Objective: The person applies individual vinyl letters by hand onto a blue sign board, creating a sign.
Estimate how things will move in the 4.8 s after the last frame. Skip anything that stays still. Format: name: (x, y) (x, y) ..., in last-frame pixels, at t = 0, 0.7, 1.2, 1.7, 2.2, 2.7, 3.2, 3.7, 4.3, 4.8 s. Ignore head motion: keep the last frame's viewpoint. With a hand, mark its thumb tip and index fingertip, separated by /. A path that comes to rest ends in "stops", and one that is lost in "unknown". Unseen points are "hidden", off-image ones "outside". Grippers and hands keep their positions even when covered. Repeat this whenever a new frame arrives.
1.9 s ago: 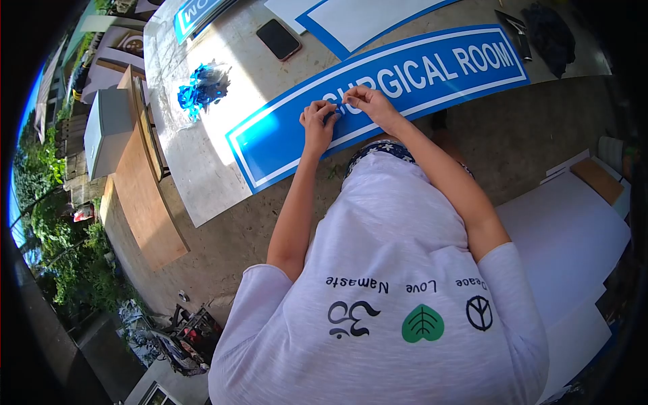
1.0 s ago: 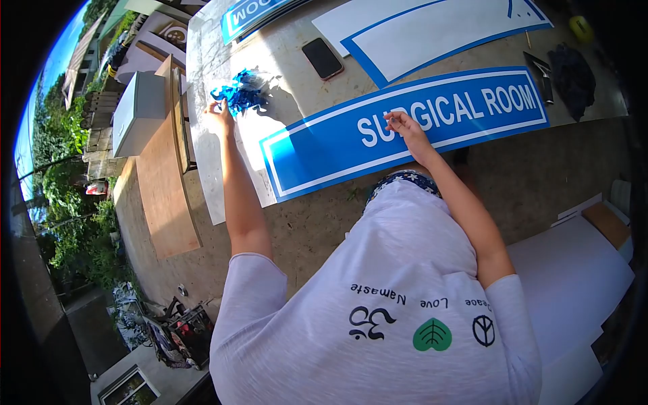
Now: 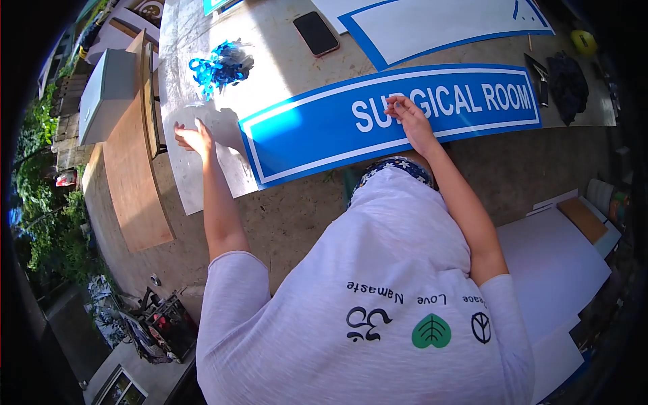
left hand: (198, 118)/(174, 123) (207, 136)/(187, 142) stops
right hand: (394, 102)/(386, 100) (332, 115)/(330, 109) (332, 117)/(325, 110) (331, 115)/(326, 109) (329, 112)/(325, 106) (333, 116)/(326, 111) (330, 115)/(324, 109) (329, 115)/(326, 110) (326, 113)/(326, 107) (326, 111)/(326, 108)

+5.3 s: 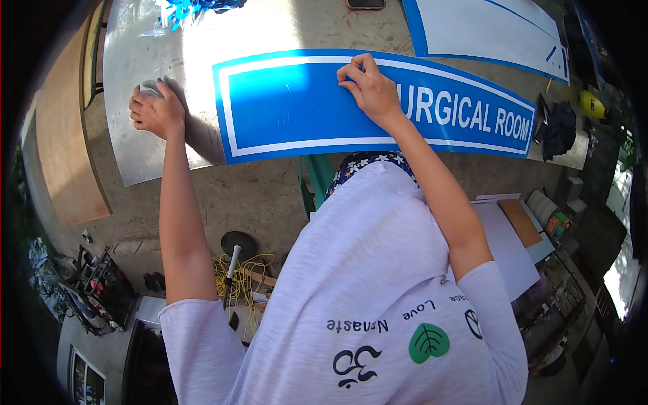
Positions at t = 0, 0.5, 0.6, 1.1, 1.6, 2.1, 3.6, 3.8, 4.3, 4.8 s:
blue vinyl letter R cutout: (341, 84) (346, 91) (347, 92) (353, 94) (349, 93) (345, 92) (346, 99) (345, 100) (344, 104) (330, 96)
right hand: (342, 84)/(344, 79) (352, 87)/(353, 86) (353, 90)/(354, 91) (364, 91)/(362, 89) (397, 123)/(398, 114) (392, 143)/(392, 129) unknown

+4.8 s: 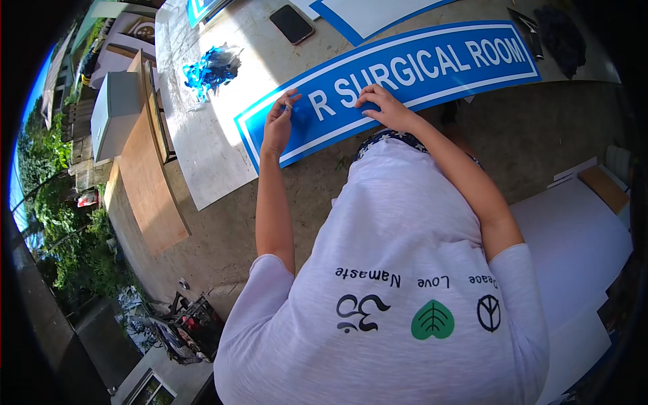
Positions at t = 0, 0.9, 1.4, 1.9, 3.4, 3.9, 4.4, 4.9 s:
blue vinyl letter R cutout: (289, 103) (191, 82) hidden hidden hidden hidden hidden hidden
left hand: (295, 106)/(295, 105) (200, 78)/(185, 81) (190, 91)/(169, 109) (207, 148)/(190, 159) unknown
right hand: (365, 115)/(359, 108) (364, 115)/(358, 107) (363, 113)/(358, 106) (360, 108)/(352, 101) (301, 106)/(294, 101) stops

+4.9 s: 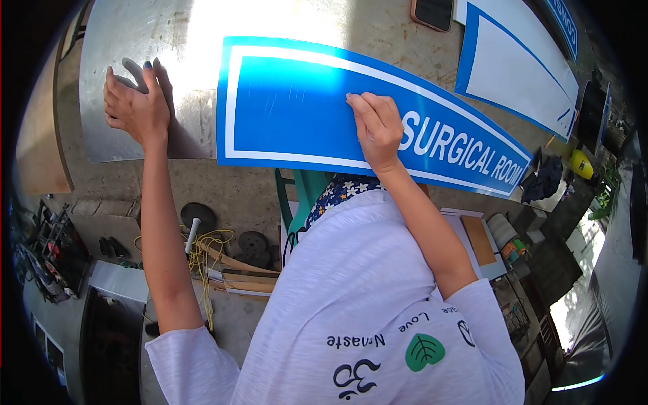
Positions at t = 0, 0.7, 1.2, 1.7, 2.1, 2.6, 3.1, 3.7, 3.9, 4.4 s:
blue vinyl letter O cutout: hidden hidden hidden hidden hidden hidden (347, 98) (351, 102) (353, 108) (360, 118)
right hand: (350, 103)/(351, 95) (351, 102)/(353, 94) (350, 102)/(352, 95) (353, 98)/(351, 92) (348, 97)/(353, 90) (349, 94)/(355, 92) (348, 97)/(354, 93) (354, 99)/(358, 99) (352, 107)/(355, 107) (364, 121)/(370, 110)

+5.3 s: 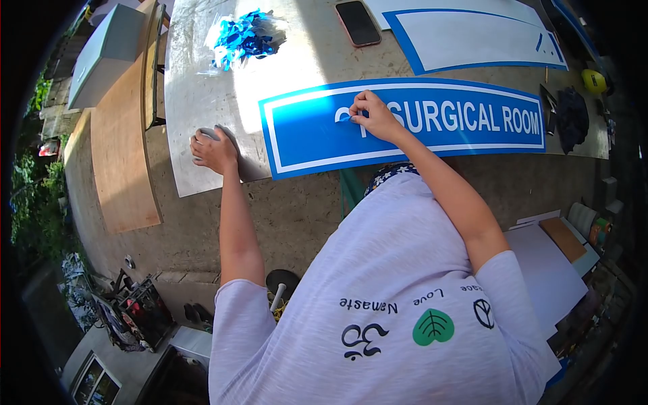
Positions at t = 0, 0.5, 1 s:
right hand: (350, 119)/(353, 116) (341, 117)/(343, 117) (343, 117)/(344, 102)

